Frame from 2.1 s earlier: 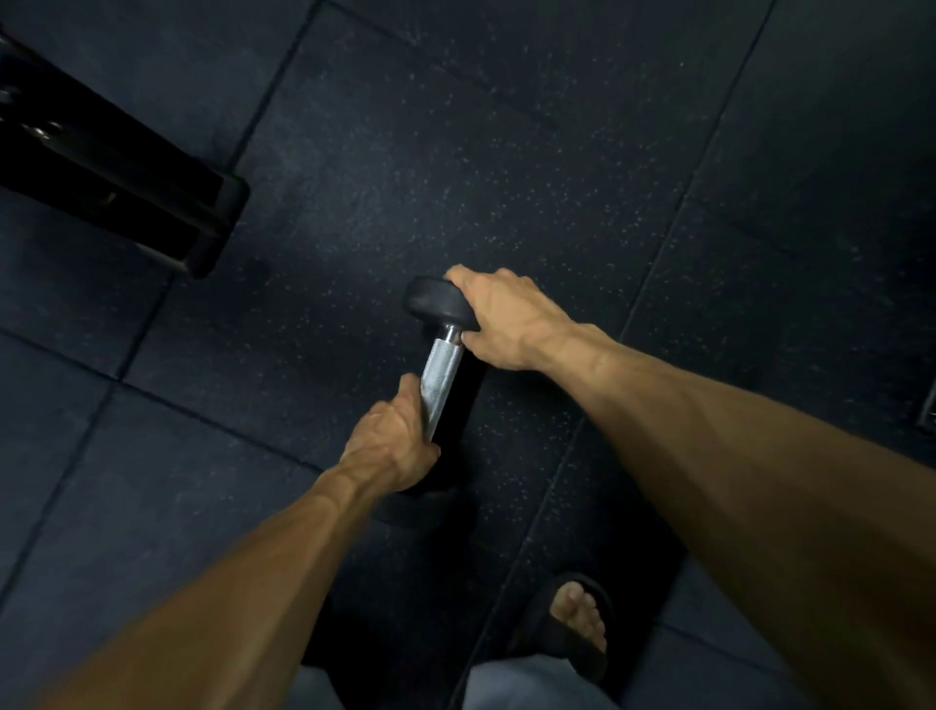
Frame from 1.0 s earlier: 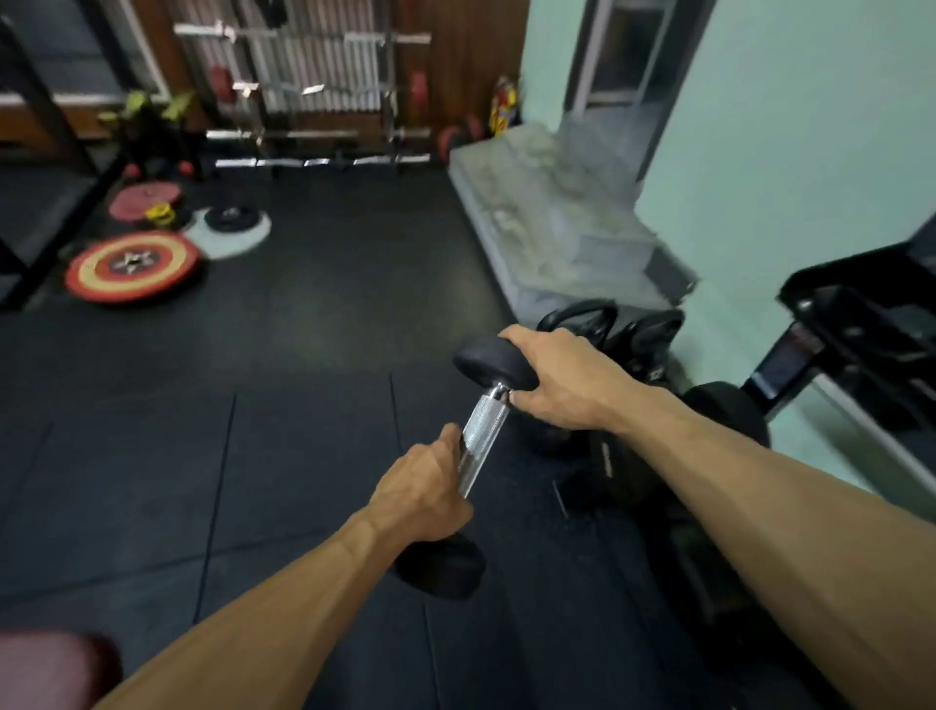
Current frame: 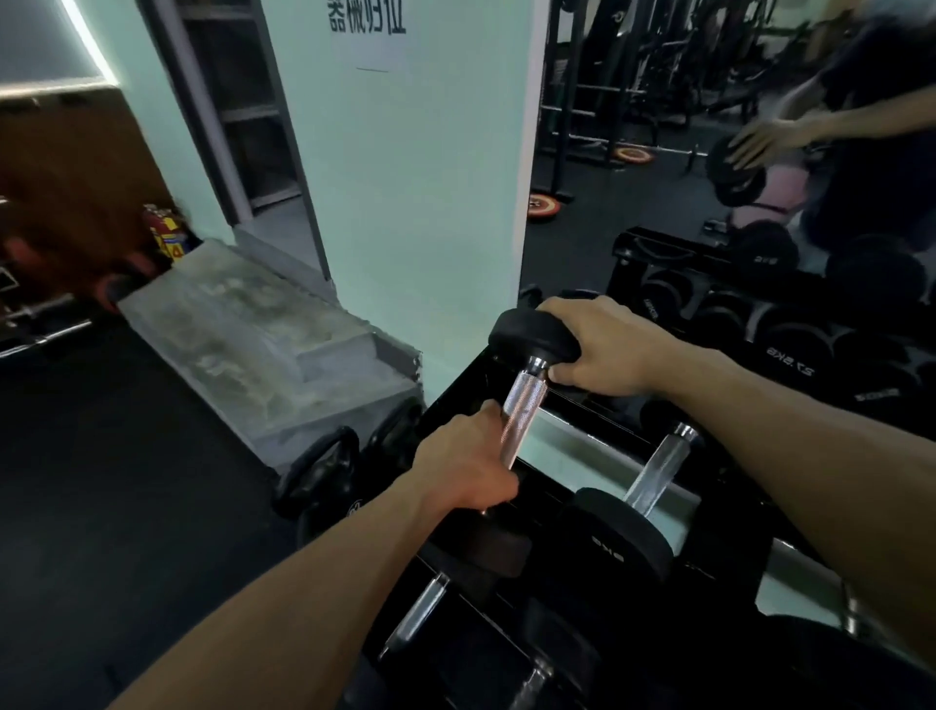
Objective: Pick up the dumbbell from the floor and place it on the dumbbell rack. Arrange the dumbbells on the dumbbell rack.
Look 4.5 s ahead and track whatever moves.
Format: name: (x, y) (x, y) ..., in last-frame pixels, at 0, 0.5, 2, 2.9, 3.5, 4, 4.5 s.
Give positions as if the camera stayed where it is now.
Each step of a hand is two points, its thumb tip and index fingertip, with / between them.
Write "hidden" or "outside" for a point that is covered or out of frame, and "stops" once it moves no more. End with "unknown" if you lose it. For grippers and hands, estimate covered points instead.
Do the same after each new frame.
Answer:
black 5 kg dumbbell: (518, 420) (542, 395) (517, 394) stops
left hand: (503, 481)/(495, 432) (523, 430)/(523, 392) (451, 389)/(452, 378) (453, 431)/(462, 403) (551, 551)/(556, 494) (597, 534)/(603, 494) (603, 540)/(608, 500)
right hand: (550, 371)/(538, 335) (565, 350)/(558, 325) (544, 372)/(554, 342) (483, 458)/(499, 436) (662, 544)/(659, 508) (636, 569)/(646, 533) (643, 571)/(657, 536)

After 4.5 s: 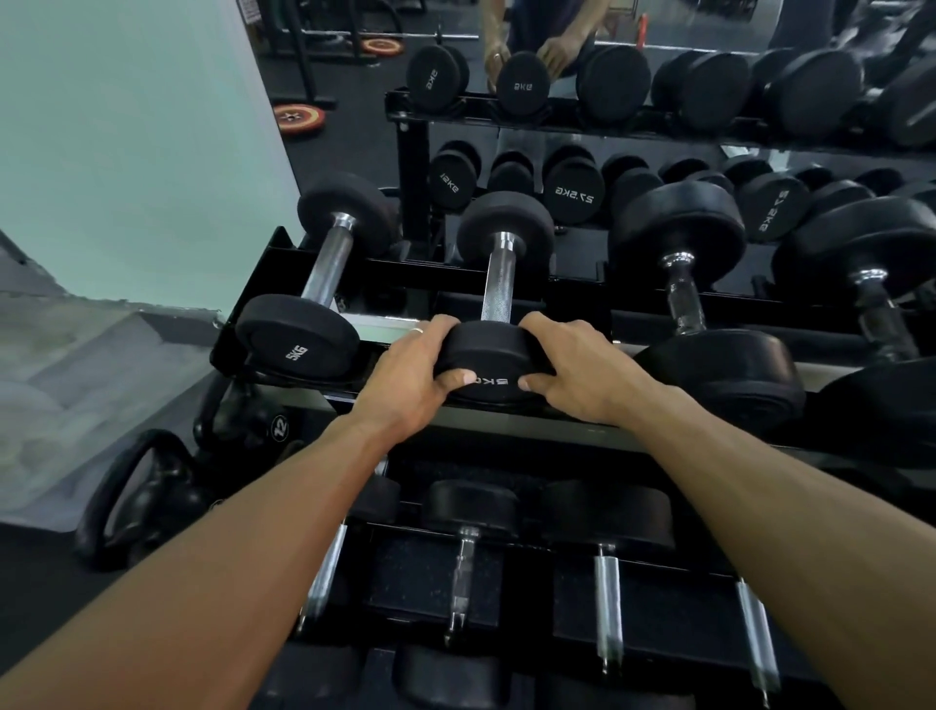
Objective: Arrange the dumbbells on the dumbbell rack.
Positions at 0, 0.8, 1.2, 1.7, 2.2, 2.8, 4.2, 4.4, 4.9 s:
left hand: (473, 374)/(464, 333) (602, 422)/(583, 336) outside outside unknown
right hand: (519, 382)/(520, 344) (662, 374)/(668, 283) outside outside unknown

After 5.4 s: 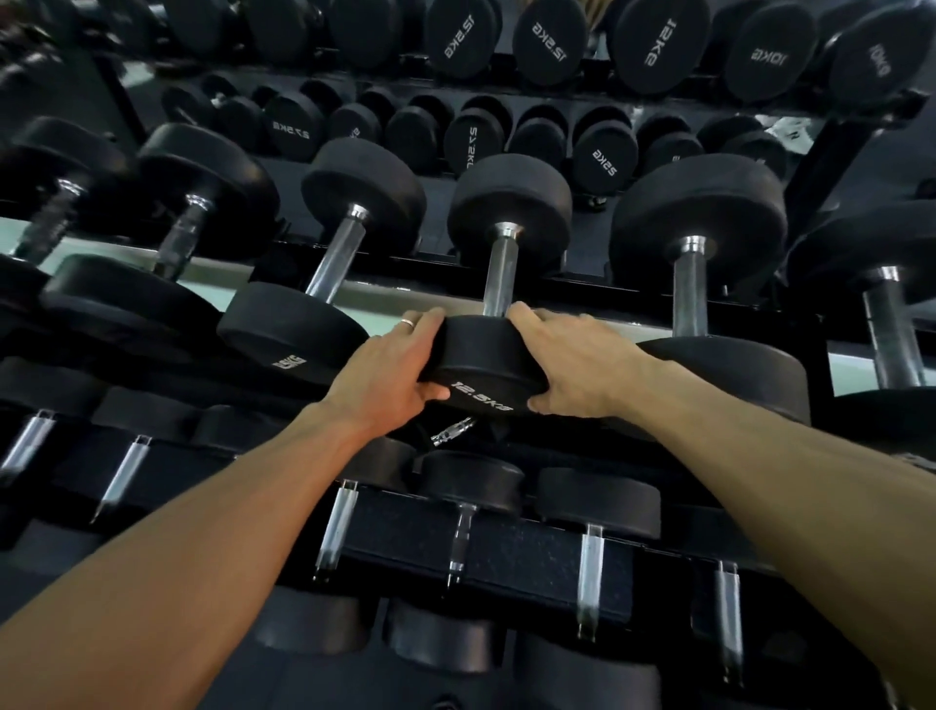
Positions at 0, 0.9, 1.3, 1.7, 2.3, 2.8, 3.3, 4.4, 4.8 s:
left hand: (448, 393)/(439, 313) (439, 378)/(431, 309) (427, 374)/(425, 303) (430, 389)/(420, 327) (552, 543)/(515, 476) (768, 601)/(699, 507) outside/(924, 542) outside outside
right hand: (526, 403)/(514, 324) (522, 412)/(538, 330) (498, 396)/(528, 341) (479, 411)/(508, 335) (609, 517)/(593, 388) (881, 607)/(847, 440) outside outside outside

